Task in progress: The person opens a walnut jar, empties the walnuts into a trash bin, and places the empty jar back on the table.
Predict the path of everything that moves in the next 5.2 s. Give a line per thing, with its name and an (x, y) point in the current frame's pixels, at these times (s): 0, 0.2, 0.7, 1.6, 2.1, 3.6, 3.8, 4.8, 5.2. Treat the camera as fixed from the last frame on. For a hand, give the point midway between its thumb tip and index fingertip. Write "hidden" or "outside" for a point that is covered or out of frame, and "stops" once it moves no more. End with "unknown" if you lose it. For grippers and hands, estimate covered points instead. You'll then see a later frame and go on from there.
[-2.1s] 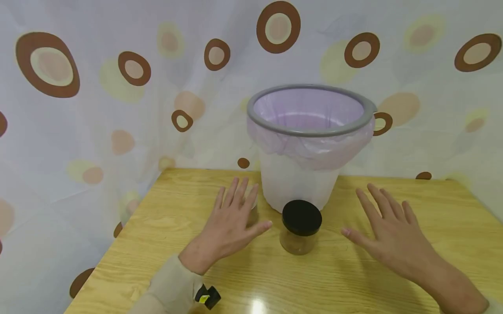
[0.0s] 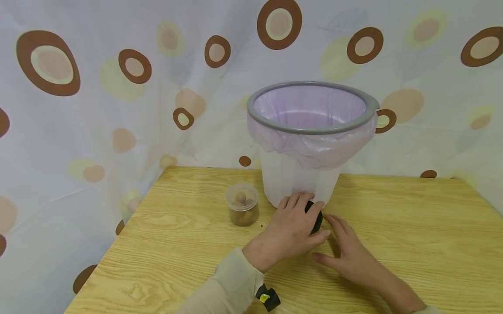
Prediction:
clear plastic walnut jar: hidden hidden (321, 242) (323, 242) (328, 235) (325, 219) stops
black round jar lid: (308, 217) (308, 217) (312, 218) (318, 221) (316, 221) (307, 217) (307, 216) (302, 214) (302, 216)
left hand: (327, 215) (324, 216) (326, 217) (334, 217) (330, 218) (320, 210) (321, 210) (313, 203) (316, 212)
right hand: (320, 228) (316, 227) (310, 225) (312, 225) (313, 223) (321, 211) (321, 212) (318, 212) (317, 214)

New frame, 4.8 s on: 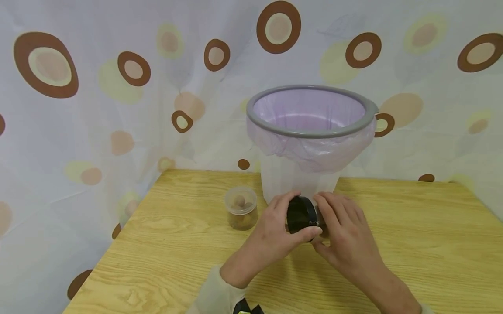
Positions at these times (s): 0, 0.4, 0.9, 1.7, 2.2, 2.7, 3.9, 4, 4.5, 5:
black round jar lid: (302, 217) (303, 220) (301, 219) (306, 222) (303, 219) (304, 222) (299, 221) (299, 221) (290, 227) (283, 233)
left hand: (313, 206) (316, 216) (314, 214) (319, 221) (313, 213) (316, 222) (312, 218) (312, 218) (306, 222) (297, 227)
right hand: (318, 216) (317, 218) (317, 218) (318, 219) (317, 218) (316, 221) (317, 221) (317, 222) (324, 221) (333, 219)

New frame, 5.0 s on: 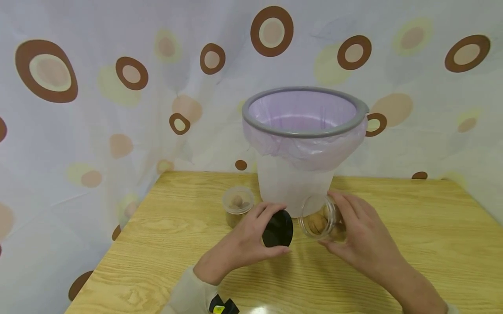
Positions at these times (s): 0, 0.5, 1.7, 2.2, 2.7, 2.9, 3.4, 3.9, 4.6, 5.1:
clear plastic walnut jar: (325, 218) (331, 213) (350, 191) (358, 181) (363, 170) (365, 165) (370, 152) (376, 141) (371, 111) (361, 95)
black round jar lid: (277, 230) (274, 239) (269, 249) (265, 250) stops
left hand: (293, 225) (288, 233) (283, 247) (288, 231) (277, 190) (267, 172) (254, 136) (263, 111) (273, 93) (283, 100)
right hand: (327, 216) (332, 212) (350, 190) (358, 181) (363, 171) (365, 167) (371, 157) (376, 146) (373, 120) (364, 100)

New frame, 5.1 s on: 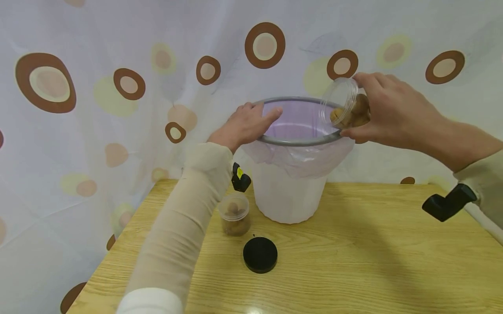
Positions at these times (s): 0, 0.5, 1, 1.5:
clear plastic walnut jar: (348, 106) (339, 101) (342, 98) (345, 97)

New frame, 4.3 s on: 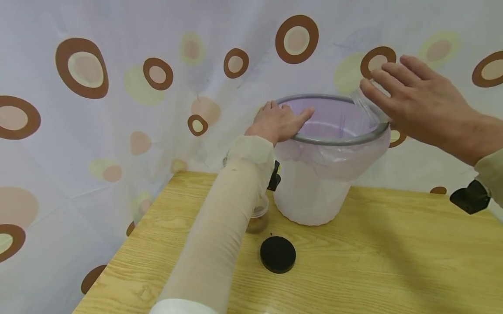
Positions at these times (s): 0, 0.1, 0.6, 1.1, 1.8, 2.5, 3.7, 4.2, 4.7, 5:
clear plastic walnut jar: (371, 106) (371, 106) (366, 111) (363, 114) (368, 111) (380, 102) (398, 103) (410, 108) (419, 118) (423, 127)
right hand: (384, 107) (384, 107) (385, 104) (383, 106) (380, 105) (392, 106) (407, 108) (418, 111) (422, 120) (418, 130)

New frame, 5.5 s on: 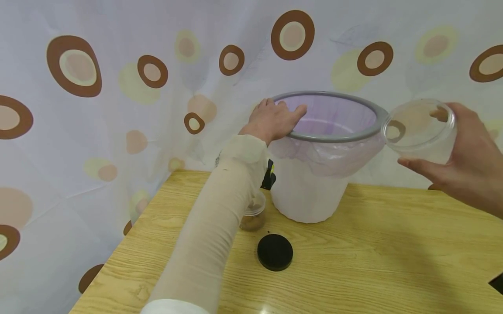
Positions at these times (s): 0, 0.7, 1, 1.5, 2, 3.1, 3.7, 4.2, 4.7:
clear plastic walnut jar: (420, 133) (417, 151) (414, 157) (406, 167) (398, 178) (385, 200) (378, 210) (371, 215) (365, 217)
right hand: (412, 136) (414, 148) (409, 155) (402, 165) (396, 172) (385, 192) (377, 203) (371, 208) (365, 209)

